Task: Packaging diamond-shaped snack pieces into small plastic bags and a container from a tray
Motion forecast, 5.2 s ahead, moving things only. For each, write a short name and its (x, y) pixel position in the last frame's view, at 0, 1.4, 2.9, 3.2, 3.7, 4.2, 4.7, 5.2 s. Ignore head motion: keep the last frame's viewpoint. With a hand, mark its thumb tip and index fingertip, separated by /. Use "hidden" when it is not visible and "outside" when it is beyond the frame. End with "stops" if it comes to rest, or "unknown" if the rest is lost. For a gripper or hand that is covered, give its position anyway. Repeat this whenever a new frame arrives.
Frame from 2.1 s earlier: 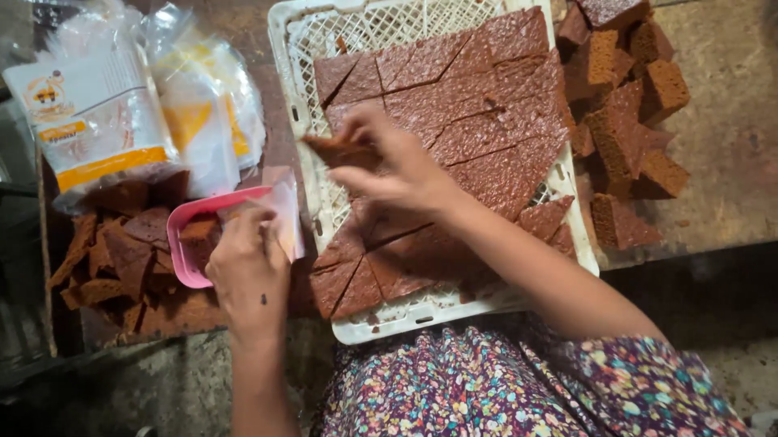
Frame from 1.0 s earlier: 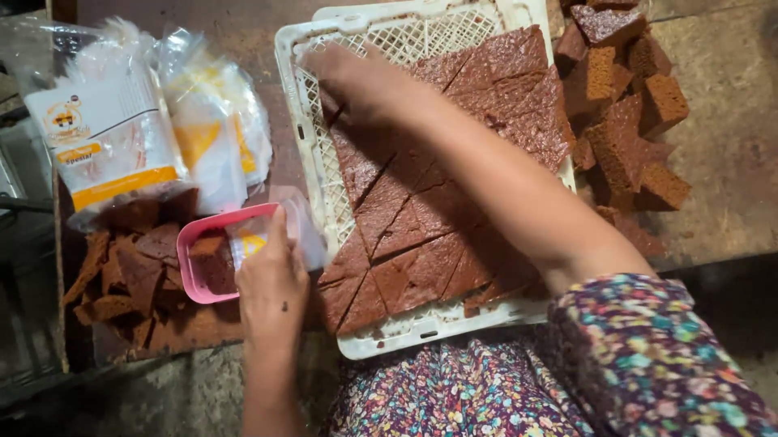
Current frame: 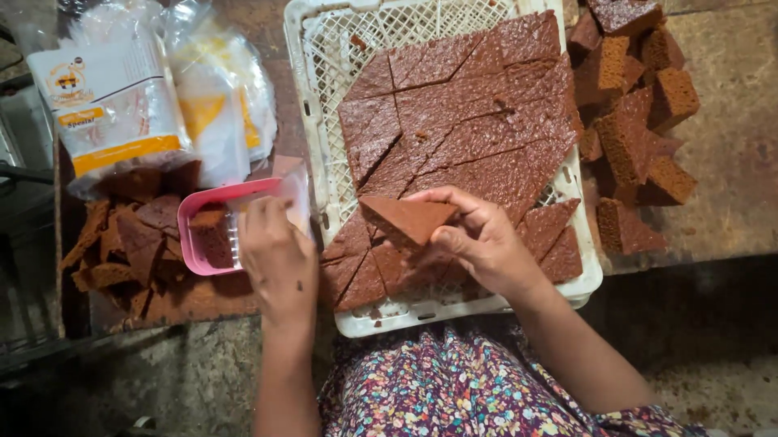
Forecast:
brown triangular cake piece: (349, 238) (349, 238) (392, 225) (399, 200) hidden hidden hidden hidden
brown triangular cake piece: (340, 273) (340, 273) (340, 273) (340, 273) (373, 246) (396, 228) (424, 169) (395, 201)
small clear bag with yellow print: (270, 212) (420, 225) hidden hidden hidden hidden hidden hidden
small clear bag with yellow print: hidden (287, 215) (280, 200) (401, 199) hidden hidden hidden hidden
small clear bag with yellow print: hidden hidden hidden hidden (284, 206) (291, 198) (406, 220) hidden
left hand: (279, 225)/(290, 202) (267, 213)/(263, 178) (328, 217)/(329, 181) (412, 237)/(421, 211) (297, 231)/(284, 184) (305, 229)/(309, 205) (423, 270)/(432, 230) (276, 205)/(268, 179)
right hand: (422, 235)/(404, 190) (488, 61)/(514, 30) (402, 245)/(378, 197) (407, 222)/(418, 176) (344, 271)/(323, 261) (405, 252)/(396, 203) (433, 175)/(416, 147) (423, 181)/(430, 160)

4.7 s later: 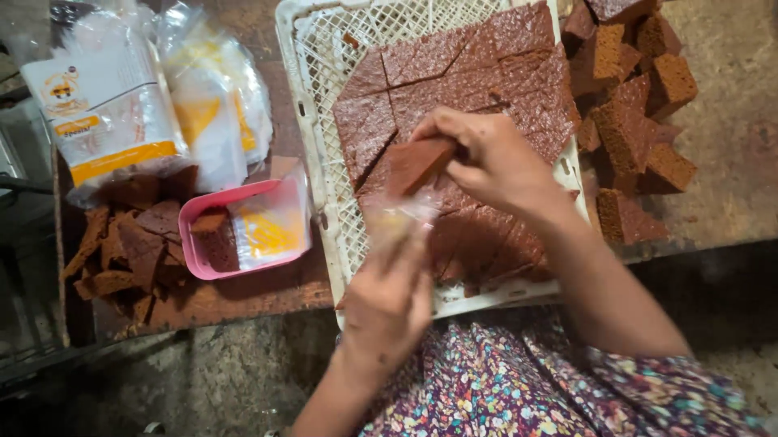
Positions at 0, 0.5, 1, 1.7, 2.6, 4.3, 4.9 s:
brown triangular cake piece: (417, 164) (390, 198) (426, 204) (433, 173) hidden hidden hidden
brown triangular cake piece: (363, 281) (363, 281) (363, 281) (363, 281) (429, 212) hidden hidden
brown triangular cake piece: (366, 75) (366, 75) (366, 75) (366, 75) (366, 75) (366, 75) (427, 161)
small clear bag with yellow print: hidden hidden (294, 189) (432, 173) hidden hidden hidden
left hand: (420, 266)/(427, 225) (268, 205)/(258, 178) (298, 197)/(282, 164) (439, 258)/(457, 226) (283, 215)/(275, 178) (313, 222)/(286, 182) (297, 226)/(287, 212)
right hand: (427, 170)/(409, 142) (418, 176)/(424, 155) (437, 202)/(410, 166) (434, 167)/(439, 142) (424, 237)/(433, 186) outside (437, 186)/(418, 146)

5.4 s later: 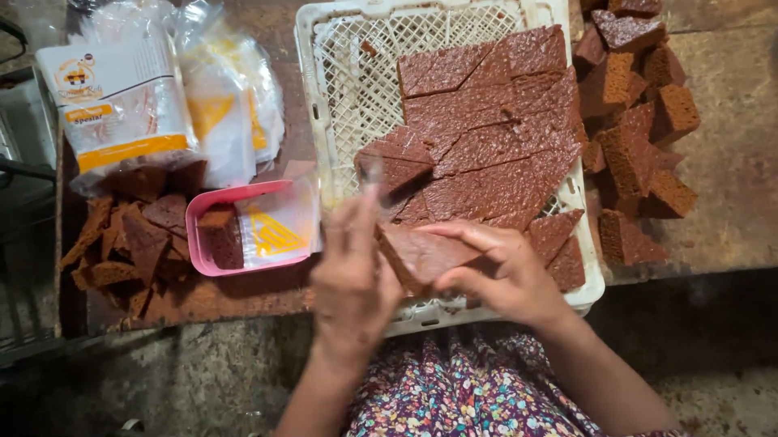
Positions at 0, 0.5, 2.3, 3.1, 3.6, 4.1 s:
brown triangular cake piece: (395, 172) (395, 172) (395, 172) (506, 220) (450, 247) hidden
small clear bag with yellow print: hidden hidden (312, 214) (296, 212) (416, 210) hidden
left hand: (382, 240)/(374, 185) (303, 227)/(282, 191) (305, 217)/(297, 178) (292, 220)/(273, 222) (412, 253)/(410, 215) (301, 229)/(291, 185)
right hand: (432, 287)/(423, 234) (478, 62)/(494, 23) (488, 109)/(490, 91) (495, 222)/(490, 193) (429, 262)/(442, 222) (411, 138)/(355, 98)

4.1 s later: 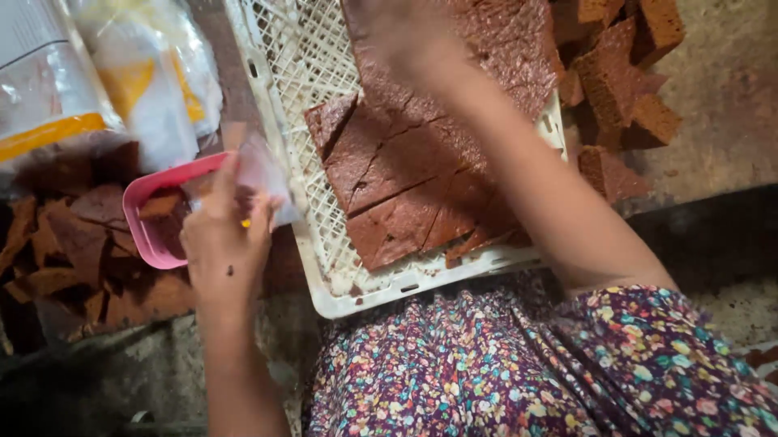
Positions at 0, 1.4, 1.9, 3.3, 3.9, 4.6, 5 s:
brown triangular cake piece: (353, 155) (345, 160) (389, 141) hidden hidden hidden hidden
brown triangular cake piece: hidden hidden hidden (406, 195) (443, 181) hidden hidden
small clear bag with yellow print: (258, 188) (239, 176) (268, 158) hidden hidden hidden hidden
left hand: (254, 200)/(231, 151) (248, 193)/(239, 170) (288, 196)/(294, 162) (241, 166)/(217, 125) (282, 199)/(293, 148) (245, 165)/(218, 138) (254, 183)/(236, 185)
right hand: (364, 80)/(291, 36) (366, 142)/(345, 118) (424, 146)/(419, 116) (549, 39)/(532, 26) (465, 185)/(457, 147) unknown

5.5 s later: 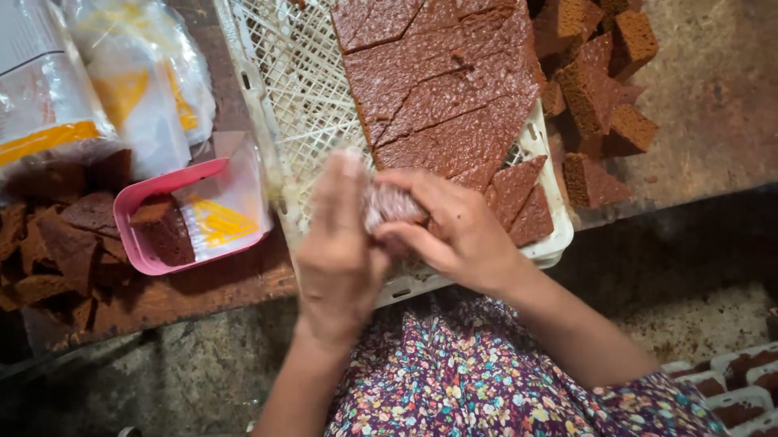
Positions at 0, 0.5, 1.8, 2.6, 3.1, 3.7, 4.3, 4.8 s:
brown triangular cake piece: (403, 221) (403, 221) (378, 182) hidden hidden hidden hidden hidden
brown triangular cake piece: (361, 248) (361, 248) (361, 248) (361, 248) (335, 216) (343, 210) (311, 141) (389, 125)
small clear bag with yellow print: (225, 212) (237, 198) (360, 180) hidden hidden hidden hidden hidden
small clear bag with yellow print: hidden hidden (213, 211) (236, 198) (237, 194) (230, 165) (294, 120) (378, 116)
left hand: (390, 216)/(351, 155) (218, 210)/(198, 146) (355, 217)/(350, 165) (229, 178)/(221, 151) (238, 191)/(222, 190) (279, 207)/(273, 164) (322, 180)/(295, 115) (306, 195)/(321, 153)
right hand: (389, 231)/(380, 178) (437, 112)/(418, 119) (371, 187)/(354, 148) (502, 60)/(492, 81) (351, 243)/(345, 215) (370, 232)/(351, 192) (335, 151)/(323, 140) (430, 121)/(412, 108)

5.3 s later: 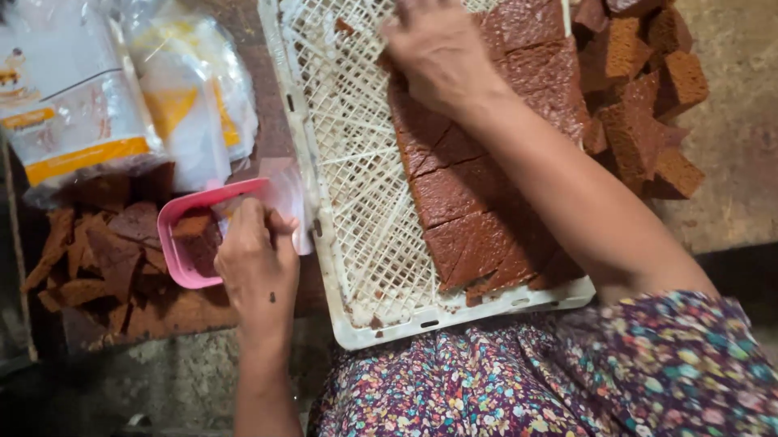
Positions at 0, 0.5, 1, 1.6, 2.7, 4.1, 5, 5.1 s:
brown triangular cake piece: (395, 58) (428, 213) (402, 170) hidden hidden hidden hidden hidden
brown triangular cake piece: hidden (442, 37) (442, 37) (415, 62) hidden hidden hidden hidden
small clear bag with yellow print: (270, 206) (351, 191) (402, 162) hidden hidden hidden hidden hidden
small clear bag with yellow print: hidden hidden hidden hidden hidden (284, 202) (307, 183) (424, 217)
left hand: (290, 219)/(274, 227) (368, 227)/(359, 172) (408, 213)/(407, 175) (287, 228)/(280, 198) (279, 212)/(260, 174) (299, 222)/(257, 173) (362, 227)/(354, 164) (403, 229)/(399, 162)
right hand: (417, 54)/(404, 39) (451, 226)/(431, 195) (404, 182)/(425, 175) (435, 71)/(432, 36) outside outside (458, 256)/(441, 193) (437, 266)/(438, 212)

